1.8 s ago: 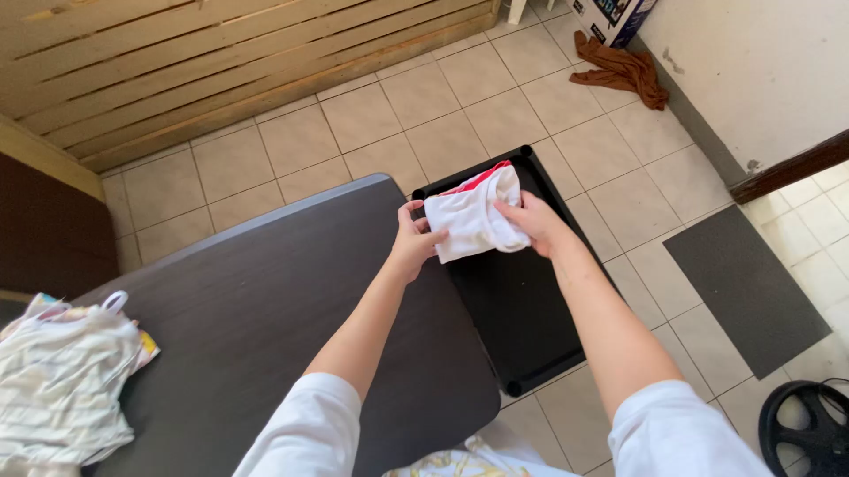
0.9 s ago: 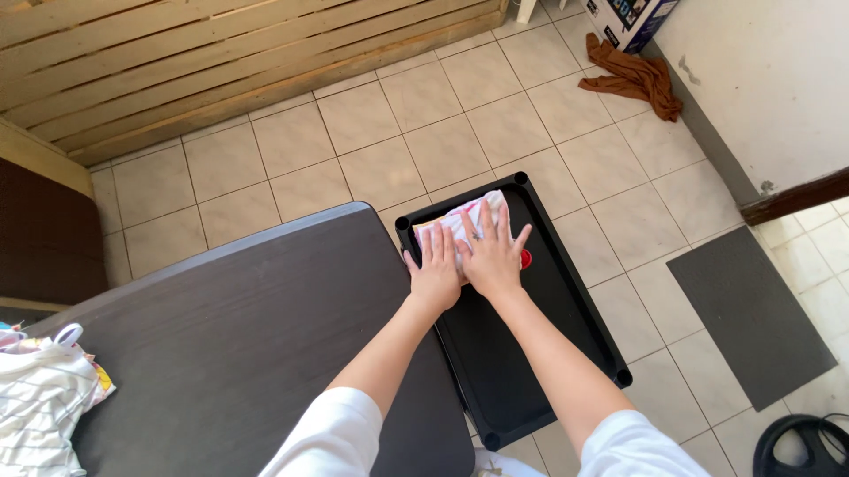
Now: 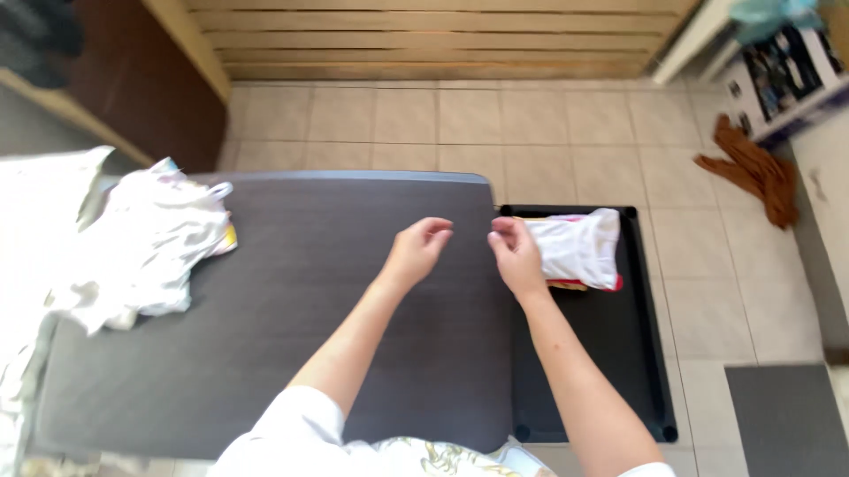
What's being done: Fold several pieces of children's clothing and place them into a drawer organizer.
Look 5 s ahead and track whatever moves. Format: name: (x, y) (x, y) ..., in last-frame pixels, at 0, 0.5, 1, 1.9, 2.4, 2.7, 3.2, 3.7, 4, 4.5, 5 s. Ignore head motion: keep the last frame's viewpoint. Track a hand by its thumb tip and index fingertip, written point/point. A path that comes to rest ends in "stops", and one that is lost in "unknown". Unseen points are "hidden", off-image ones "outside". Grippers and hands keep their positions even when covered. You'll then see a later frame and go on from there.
white top with dark stripes: (157, 236) (157, 236) (165, 235) (161, 233) (139, 239) (187, 275) (253, 286) (362, 272) (378, 272) (406, 283) (393, 258)
left hand: (448, 232)/(449, 223) (201, 285)/(184, 282) (188, 287)/(171, 289) (180, 284)/(186, 279) (158, 260)/(160, 255) (230, 267)/(228, 261) (290, 274)/(289, 256) (293, 264)/(288, 267) (330, 270)/(363, 275) (332, 364)/(321, 338) (294, 315)/(286, 303)
right hand: (492, 234)/(494, 223) (344, 271)/(344, 261) (314, 289)/(311, 283) (277, 292)/(275, 287) (256, 296)/(259, 283) (251, 271)/(250, 265) (262, 301)/(270, 265) (383, 220)/(358, 221) (398, 228)/(369, 219) (446, 224)/(417, 237) (430, 284)/(432, 266)

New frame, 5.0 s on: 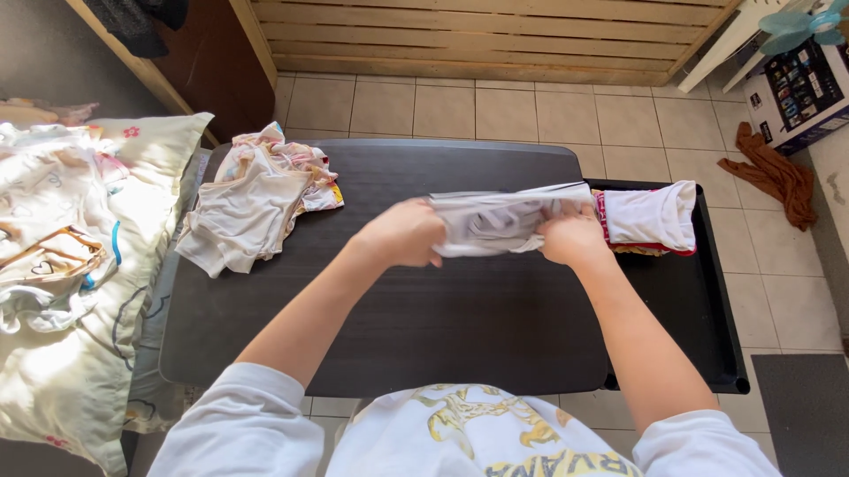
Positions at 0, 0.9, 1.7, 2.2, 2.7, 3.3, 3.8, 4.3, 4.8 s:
white top with dark stripes: (504, 221) (439, 206) (511, 199) (519, 223) (504, 213) (498, 201) (481, 166) (462, 247) (460, 244)
left hand: (435, 262)/(426, 250) (383, 160)/(357, 153) (468, 204)/(462, 203) (486, 211)/(486, 214) (451, 183)/(445, 154) (439, 196)/(428, 168) (401, 163)/(404, 160) (403, 283)/(405, 279) (408, 287)/(397, 283)
right hand: (539, 246)/(537, 231) (514, 215)/(512, 219) (564, 177)/(553, 149) (557, 210)/(552, 173) (582, 207)/(588, 170) (595, 163)/(589, 160) (594, 173)/(589, 166) (517, 271)/(513, 274) (509, 258)/(521, 240)

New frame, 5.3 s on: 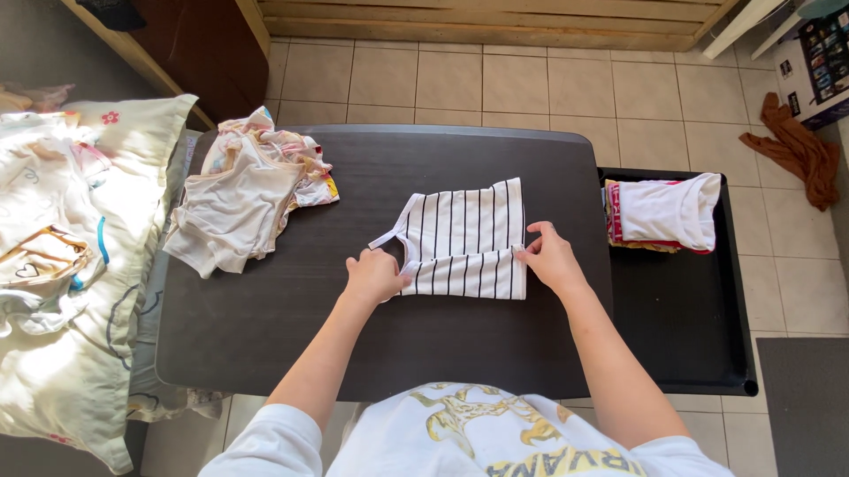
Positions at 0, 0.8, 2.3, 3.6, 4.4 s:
white top with dark stripes: (464, 242) (461, 256) (455, 267) (639, 237) (668, 199)
left hand: (408, 284)/(393, 282) (408, 226)/(412, 219) (439, 266)/(424, 243) (657, 204)/(660, 207) (653, 199)/(640, 175)
right hand: (518, 252)/(530, 229) (518, 225)/(521, 216) (478, 265)/(501, 246) (685, 248)/(637, 239) (712, 207)/(722, 188)

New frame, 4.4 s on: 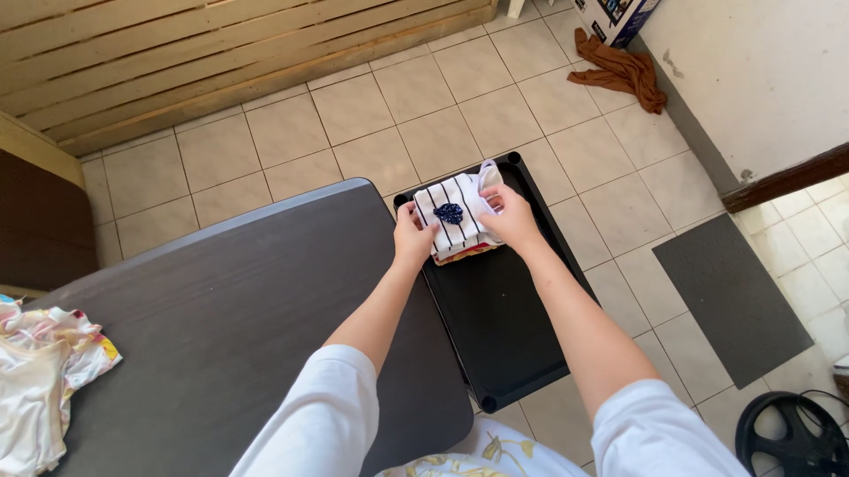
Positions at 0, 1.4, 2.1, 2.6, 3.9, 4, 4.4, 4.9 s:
cream tank top with tan trim: (26, 397) (26, 397) (26, 397) (26, 397) (196, 358) (214, 349) (294, 332) (320, 330)
left hand: (438, 223)/(419, 203) (432, 221)/(406, 186) (331, 282)/(324, 272) (100, 424)/(78, 425) (101, 428)/(74, 394) (120, 425)/(84, 390) (190, 384)/(228, 376) (207, 395)/(266, 425)
right hand: (480, 218)/(482, 195) (466, 207)/(484, 177) (375, 258)/(375, 250) (250, 360)/(246, 360) (123, 429)/(119, 399) (152, 388)/(150, 384) (159, 367)/(158, 365) (266, 297)/(248, 304)

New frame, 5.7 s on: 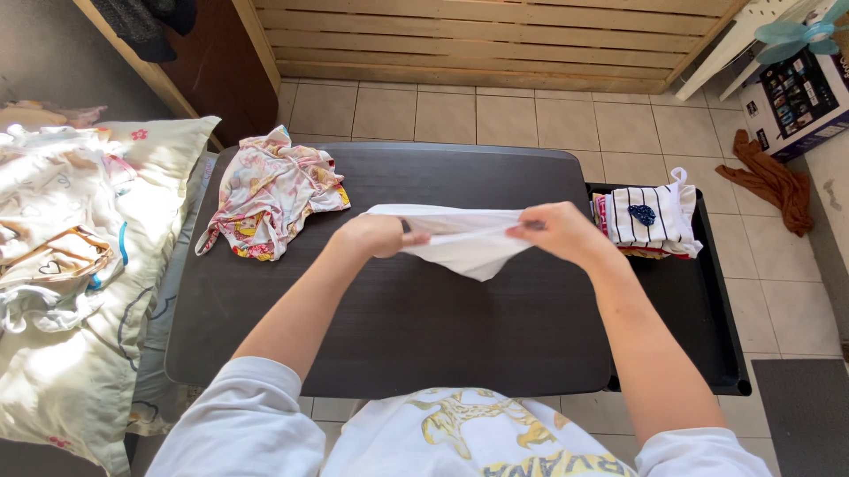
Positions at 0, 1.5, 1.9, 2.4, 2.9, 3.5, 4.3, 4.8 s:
cream tank top with tan trim: (458, 238) (433, 203) (494, 253) (487, 256) (485, 257) (485, 265) (482, 260) (482, 255)
left hand: (427, 248)/(388, 246) (399, 104)/(405, 73) (408, 193)/(420, 179) (421, 216)/(424, 212) (418, 227)/(424, 190) (476, 221)/(466, 219) (463, 204)/(461, 192) (440, 181)/(445, 166)
right hand: (507, 239)/(516, 233) (502, 243)/(509, 222) (547, 307)/(556, 288) (540, 310)/(547, 296) (535, 298)/(549, 290) (515, 204)/(517, 194) (515, 199)/(521, 197) (527, 191)/(535, 181)

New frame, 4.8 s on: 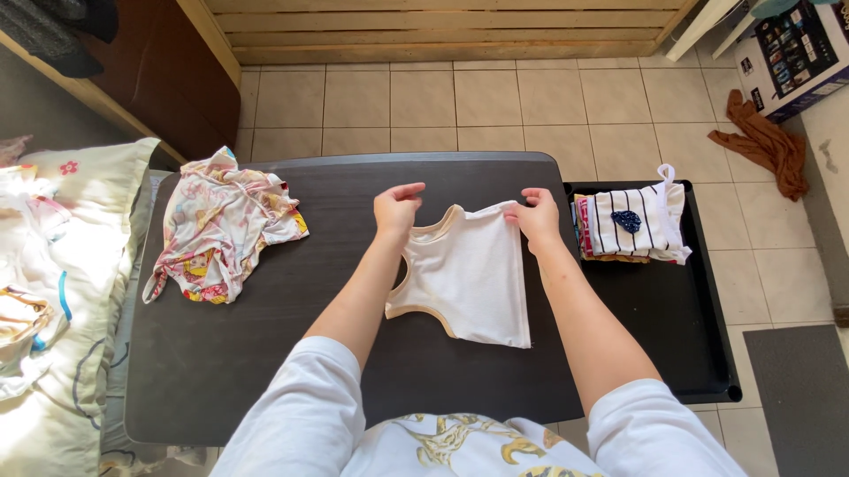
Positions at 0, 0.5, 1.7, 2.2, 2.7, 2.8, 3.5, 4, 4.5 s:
left hand: (417, 200)/(421, 184) (401, 222)/(394, 216) (393, 312)/(410, 303) (416, 303)/(407, 276) (403, 313)/(399, 287) (402, 327)/(404, 303) (394, 318)/(391, 305) (387, 306)/(388, 294) (436, 249)/(431, 236)
right hand: (511, 207)/(520, 194) (502, 220)/(498, 203) (528, 352)/(528, 347) (533, 280)/(538, 276) (526, 295)/(541, 277) (526, 294)/(541, 278) (526, 296)/(540, 279) (518, 304)/(534, 281) (527, 253)/(533, 227)

